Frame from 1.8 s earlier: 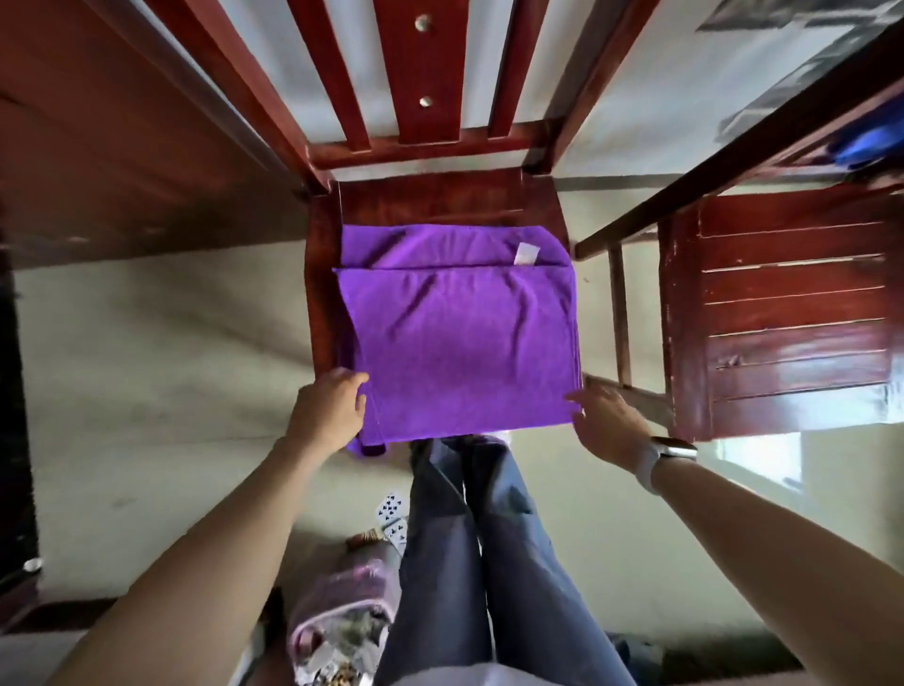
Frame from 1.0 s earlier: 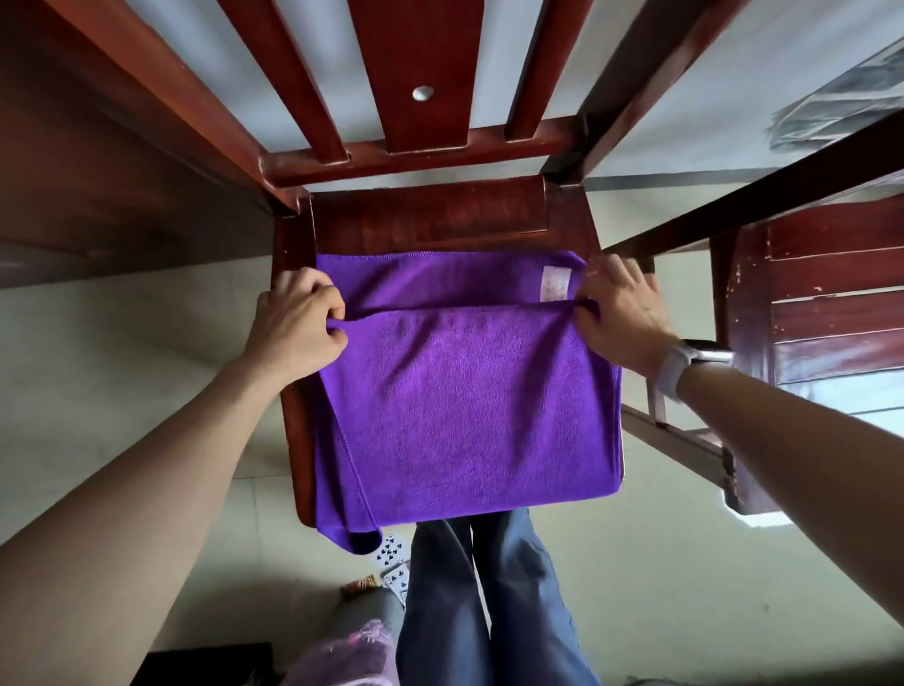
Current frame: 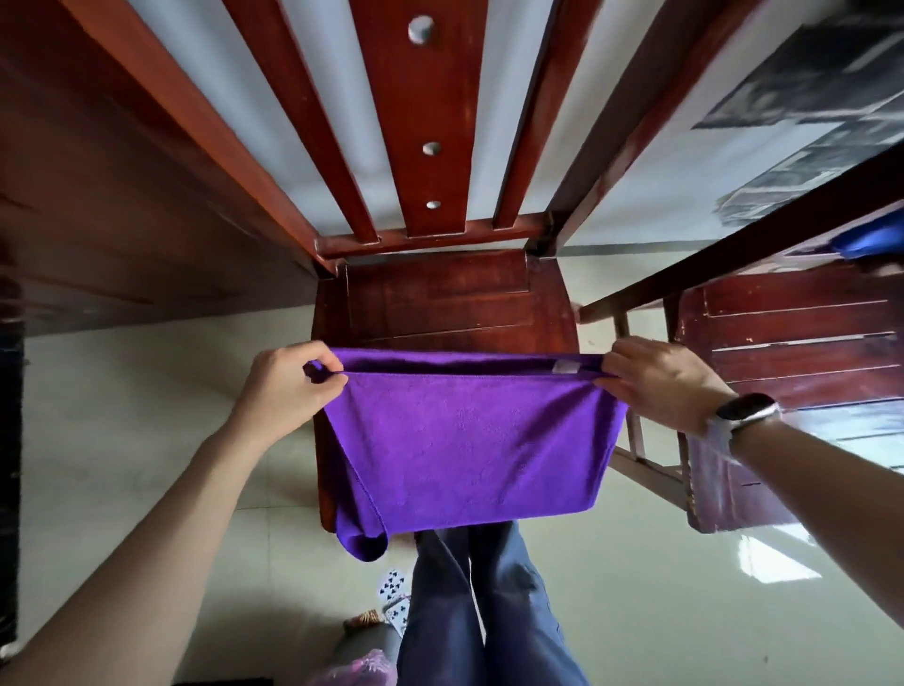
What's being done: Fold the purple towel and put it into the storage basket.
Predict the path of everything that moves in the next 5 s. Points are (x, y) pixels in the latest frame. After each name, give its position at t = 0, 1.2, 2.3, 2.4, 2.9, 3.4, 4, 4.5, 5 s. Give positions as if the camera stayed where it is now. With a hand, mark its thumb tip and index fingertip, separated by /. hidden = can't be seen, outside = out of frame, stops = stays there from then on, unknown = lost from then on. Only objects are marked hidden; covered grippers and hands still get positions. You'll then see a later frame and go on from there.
purple towel: (466, 438) hidden hidden hidden (680, 21) (469, 211) (449, 367) (461, 415) (458, 410)

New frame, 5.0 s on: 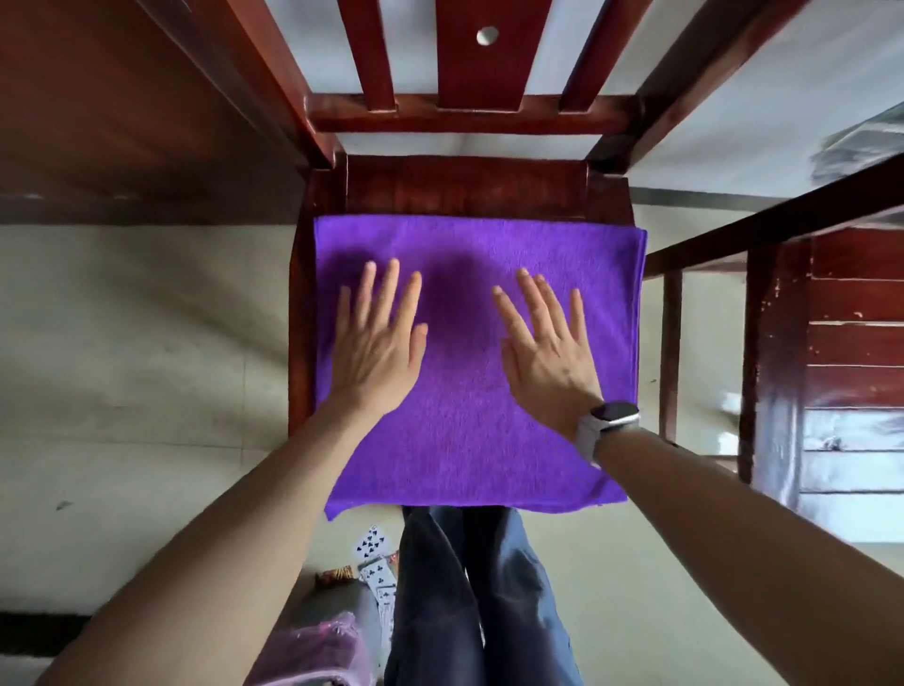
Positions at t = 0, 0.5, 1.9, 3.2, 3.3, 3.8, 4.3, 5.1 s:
purple towel: (473, 364) (473, 364) (470, 377) (469, 405) stops
left hand: (422, 324)/(413, 279) (351, 239)/(341, 200) (278, 343)/(276, 335) (322, 445)/(299, 434) (316, 453)/(305, 446) (382, 419)/(375, 368) (386, 357)/(371, 310) (460, 472)/(446, 409)
right hand: (507, 337)/(498, 290) (613, 248)/(619, 212) (670, 371)/(658, 357) (559, 485)/(555, 441) (559, 487)/(557, 440) (533, 431)/(522, 384) (542, 346)/(543, 302) (617, 503)/(586, 461)

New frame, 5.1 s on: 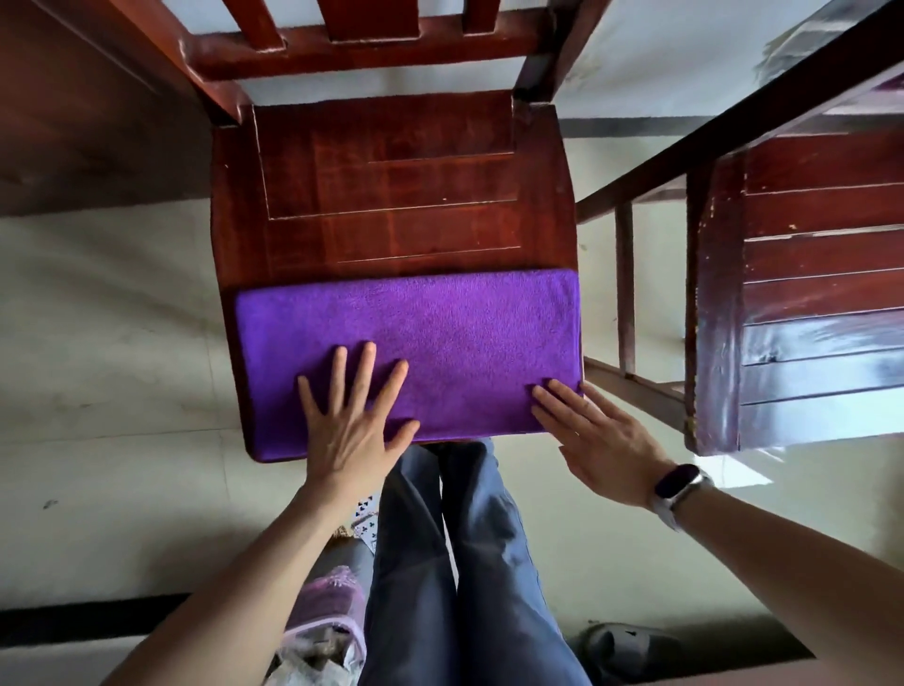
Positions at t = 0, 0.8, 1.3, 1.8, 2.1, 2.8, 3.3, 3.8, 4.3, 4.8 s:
purple towel: (412, 362) (414, 361) (330, 369) (327, 372) (316, 380) (326, 361) (342, 363) (420, 308) (426, 311) (426, 313)
left hand: (414, 424)/(396, 365) (412, 436)/(399, 367) (297, 383)/(322, 372) (306, 420)/(297, 395) (250, 438)/(261, 423) (331, 402)/(294, 357) (317, 343)/(302, 289) (330, 319)/(302, 275) (395, 304)/(371, 248) (346, 264)/(328, 251)
right hand: (567, 435)/(537, 399) (559, 351)/(561, 358) (364, 367)/(370, 355) (316, 293)/(332, 271) (262, 301)/(261, 277) (345, 344)/(315, 302) (381, 402)/(410, 389) (490, 257)/(503, 246) (450, 312)/(450, 262) (486, 305)/(490, 317)

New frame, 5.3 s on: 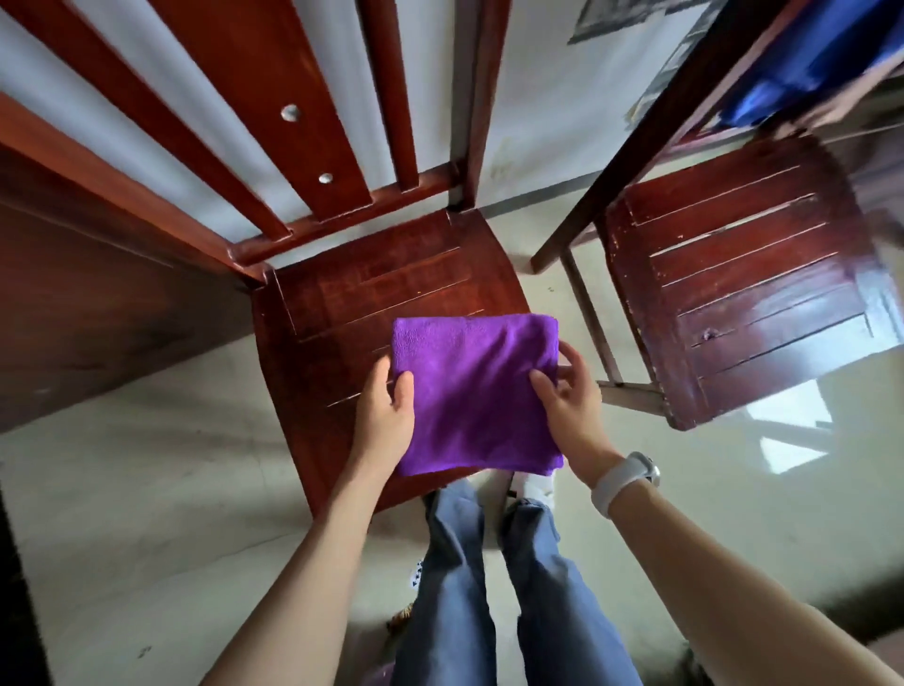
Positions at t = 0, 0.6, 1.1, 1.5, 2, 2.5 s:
purple towel: (475, 395) outside outside outside outside outside
left hand: (405, 373)/(395, 358) outside outside outside outside outside
right hand: (533, 372)/(546, 342) outside outside outside outside outside

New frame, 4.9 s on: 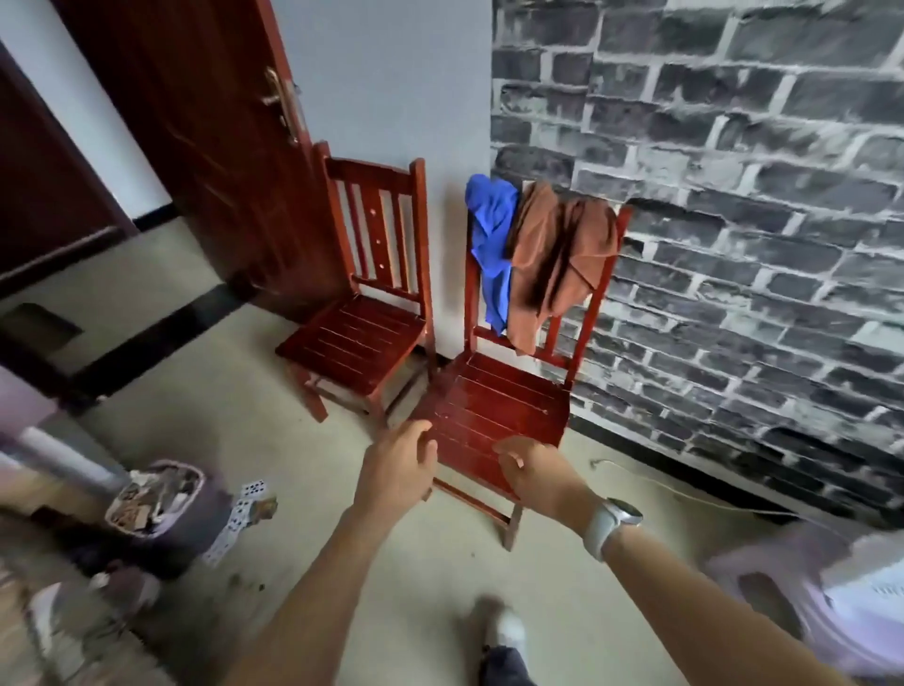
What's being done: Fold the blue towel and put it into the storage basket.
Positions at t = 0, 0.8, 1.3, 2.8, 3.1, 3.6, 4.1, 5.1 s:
blue towel: (492, 240) (479, 218) (477, 177) (499, 260) (502, 286) (504, 270) (483, 302) (470, 322)
left hand: (435, 439)/(431, 421) (418, 212)/(420, 205) (459, 177)/(448, 143) (499, 204)/(487, 220) (497, 212)/(494, 233) (489, 229)/(480, 240) (483, 237)/(468, 236) (471, 276)/(479, 268)
right hand: (509, 454)/(495, 451) (479, 202)/(490, 187) (496, 150)/(494, 141) (520, 259)/(518, 268) (523, 262)/(521, 275) (523, 263)/(526, 269) (539, 281)/(538, 275) (488, 340)/(480, 343)

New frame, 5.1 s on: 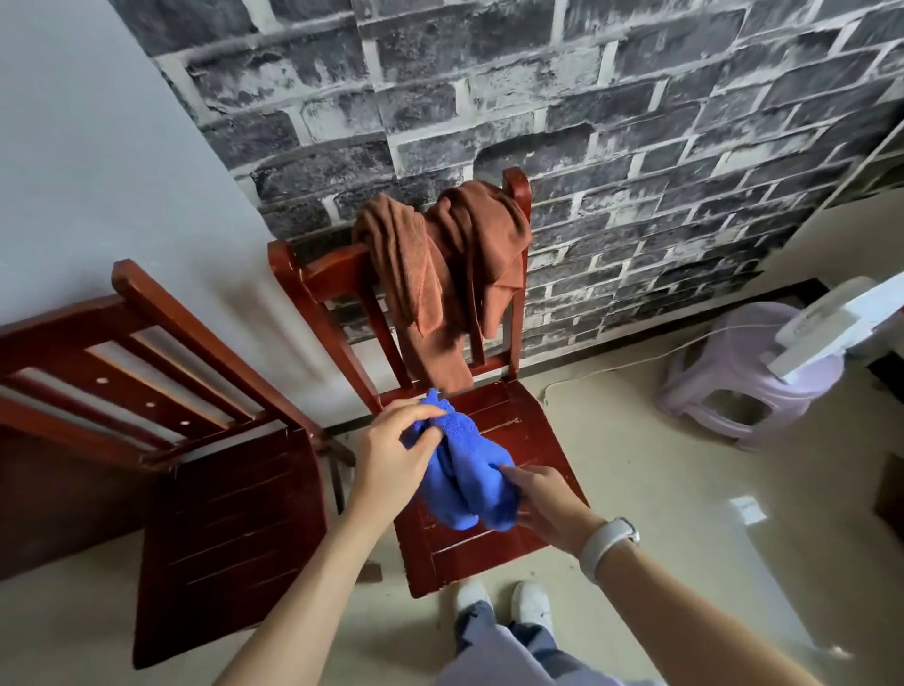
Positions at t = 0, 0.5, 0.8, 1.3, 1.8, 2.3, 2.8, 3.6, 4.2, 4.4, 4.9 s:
blue towel: (463, 470) (487, 468) (492, 482) (496, 458) (497, 499) (470, 426) (473, 410) (475, 473) stops
left hand: (431, 426)/(446, 416) (367, 464)/(367, 445) (382, 480)/(390, 454) (380, 475)/(384, 462) (375, 512)/(383, 501) (342, 390)/(338, 389) (334, 414)/(339, 409) (405, 476)/(393, 471) (412, 506)/(411, 511) (410, 507)/(405, 511) (411, 522)/(414, 525)
right hand: (497, 466)/(495, 482) (610, 412)/(608, 412) (619, 407)/(616, 403) (627, 414)/(625, 407) (616, 463)/(607, 456) (607, 362)/(605, 358) (615, 362)/(603, 359) (534, 448)/(535, 446) (553, 507)/(566, 510) (547, 506)/(553, 508) (548, 501)/(550, 507)

